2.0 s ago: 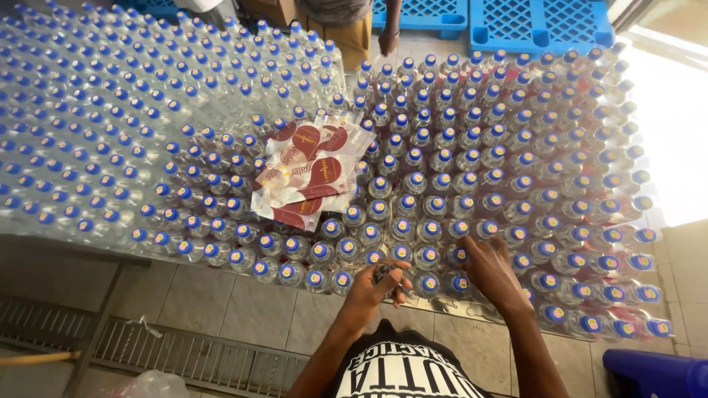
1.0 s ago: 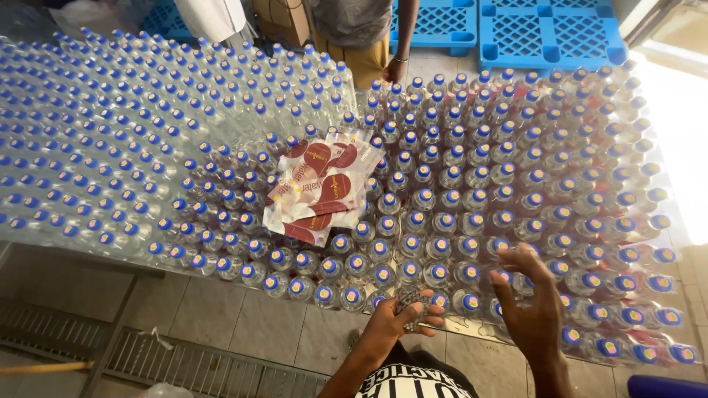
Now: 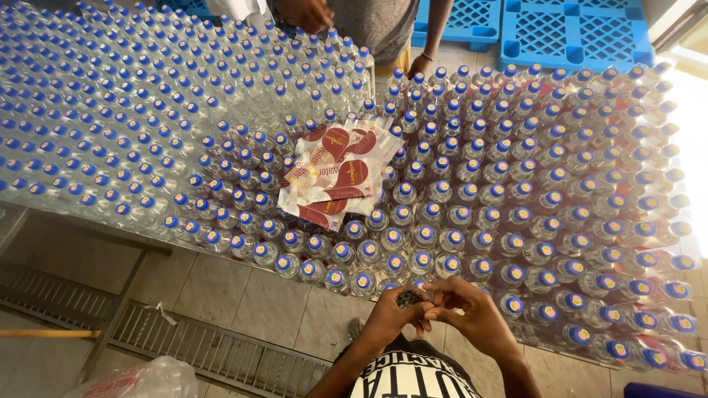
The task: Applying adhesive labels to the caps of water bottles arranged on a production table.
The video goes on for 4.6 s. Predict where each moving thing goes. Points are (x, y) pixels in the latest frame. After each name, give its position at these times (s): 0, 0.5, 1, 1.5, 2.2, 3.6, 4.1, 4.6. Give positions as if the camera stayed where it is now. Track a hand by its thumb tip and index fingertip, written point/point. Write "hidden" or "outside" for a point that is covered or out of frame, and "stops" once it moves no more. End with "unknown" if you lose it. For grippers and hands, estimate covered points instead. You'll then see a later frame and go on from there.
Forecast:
stack of clear printed cap seals: (409, 298) (411, 299) (413, 300) (402, 298) (404, 310) (419, 309) (434, 308) (446, 315)
clear plastic cap seal: hidden (439, 297) (442, 299) (525, 277) (508, 287) (522, 303) (520, 299) (526, 300)
left hand: (432, 302)/(432, 303) (435, 305)/(434, 301) (436, 303)/(437, 299) (409, 284)/(420, 285) (409, 295)/(419, 295) (424, 294)/(436, 295) (432, 295)/(448, 290) (458, 304)/(472, 320)
right hand: (426, 315)/(423, 287) (441, 308)/(437, 287) (442, 309)/(444, 287) (526, 285)/(531, 276) (506, 285)/(506, 282) (515, 312)/(522, 291) (514, 318)/(511, 294) (454, 318)/(455, 301)

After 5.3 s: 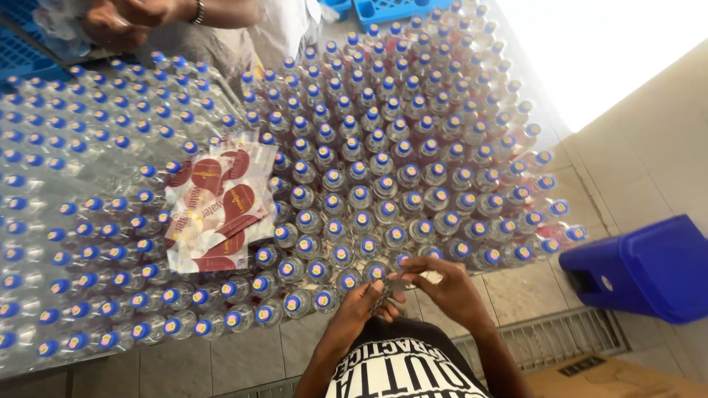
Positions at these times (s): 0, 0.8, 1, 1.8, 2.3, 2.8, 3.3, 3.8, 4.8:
stack of clear printed cap seals: (383, 293) (383, 313) (385, 316) (382, 316) (375, 307) (382, 311) (377, 306) (368, 304) (365, 328)
clear plastic cap seal: (398, 276) (403, 257) (405, 259) (398, 260) (405, 259) stops
clear plastic cap seal: hidden hidden hidden hidden hidden hidden (385, 284) (381, 284) (427, 247)
left hand: (380, 282)/(400, 275) (385, 313)/(397, 301) (385, 317)/(395, 303) (388, 315)/(398, 311) (376, 292)/(390, 289) (386, 292)/(396, 314) (380, 294)/(396, 307) (367, 290)/(383, 297) (362, 319)/(377, 307)
right hand: (404, 282)/(401, 262) (404, 255)/(404, 250) (407, 263)/(407, 256) (412, 268)/(406, 263) (416, 274)/(411, 261) (389, 308)/(386, 288) (388, 300)/(382, 279) (393, 285)/(388, 274) (432, 248)/(431, 240)

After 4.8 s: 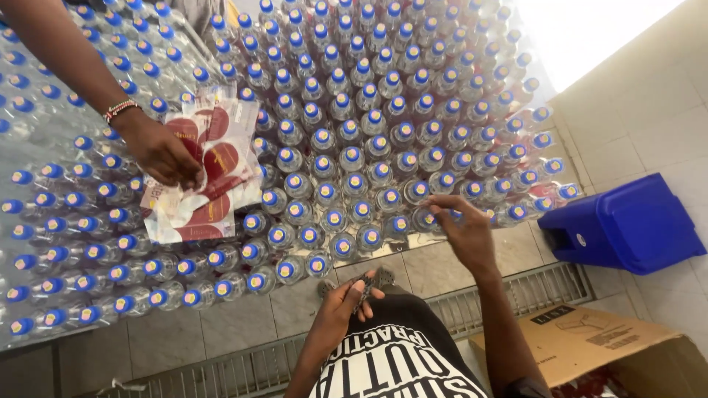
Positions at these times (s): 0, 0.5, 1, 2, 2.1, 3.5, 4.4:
stack of clear printed cap seals: (363, 292) (352, 310) (356, 305) (352, 284) (353, 281) (351, 262) (365, 260)
clear plastic cap seal: (426, 209) (369, 234) (368, 236) (367, 237) (367, 235) hidden hidden
left hand: (361, 283)/(374, 270) (348, 297)/(370, 298) (352, 295)/(374, 296) (348, 274)/(363, 263) (350, 269)/(365, 259) (348, 249)/(363, 251) (365, 258)/(378, 247)
right hand: (431, 210)/(430, 201) (373, 233)/(372, 232) (371, 242)/(379, 236) (370, 250)/(368, 245) (371, 250)/(371, 244) (370, 259)/(366, 243) (373, 264)/(363, 239)

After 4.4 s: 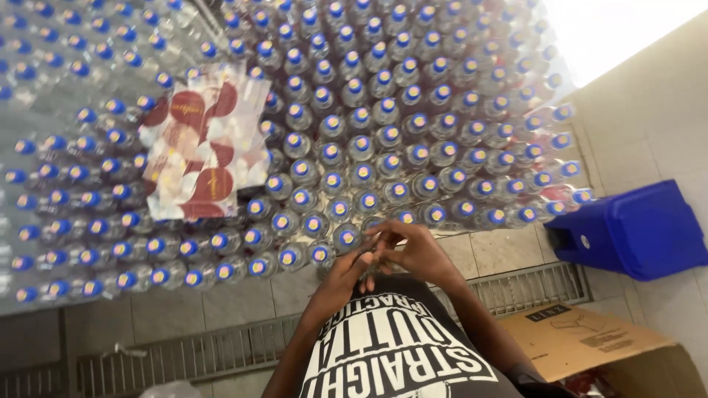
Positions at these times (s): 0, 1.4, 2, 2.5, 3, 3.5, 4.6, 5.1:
stack of clear printed cap seals: (368, 254) (341, 261) (331, 263) (331, 266) (320, 273) (304, 286) (355, 236) (324, 237)
clear plastic cap seal: (373, 239) (368, 201) (367, 199) (369, 200) (368, 202) (367, 202) (391, 176) hidden
clear plastic cap seal: hidden hidden hidden hidden hidden hidden (359, 212) (358, 159)
left hand: (368, 254)/(382, 242) (333, 258)/(349, 250) (329, 255)/(346, 245) (327, 258)/(346, 252) (315, 266)/(336, 258) (299, 276)/(324, 270) (353, 230)/(372, 233) (318, 228)/(336, 221)
right hand: (375, 259)/(368, 233) (367, 207)/(367, 202) (373, 210)/(372, 210) (376, 206)/(376, 206) (373, 210)/(360, 194) (376, 209)/(353, 194) (366, 217)/(358, 199) (356, 157)/(349, 150)

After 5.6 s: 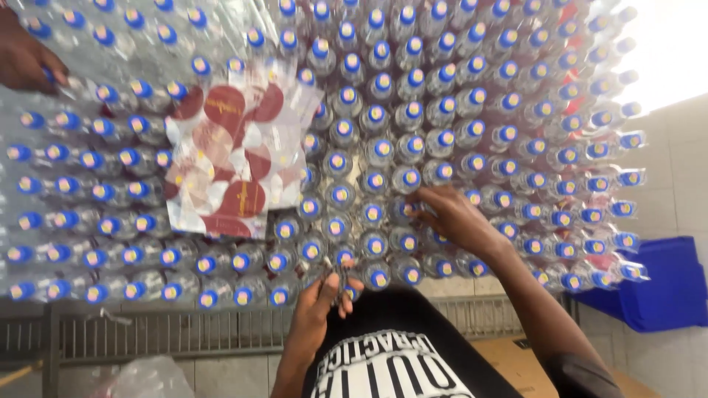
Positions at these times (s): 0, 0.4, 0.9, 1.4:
stack of clear printed cap seals: (337, 283) (337, 284) (342, 286) (352, 281)
left hand: (334, 275)/(355, 271) (335, 276)/(355, 270) (337, 280)/(356, 274) (350, 275)/(367, 270)

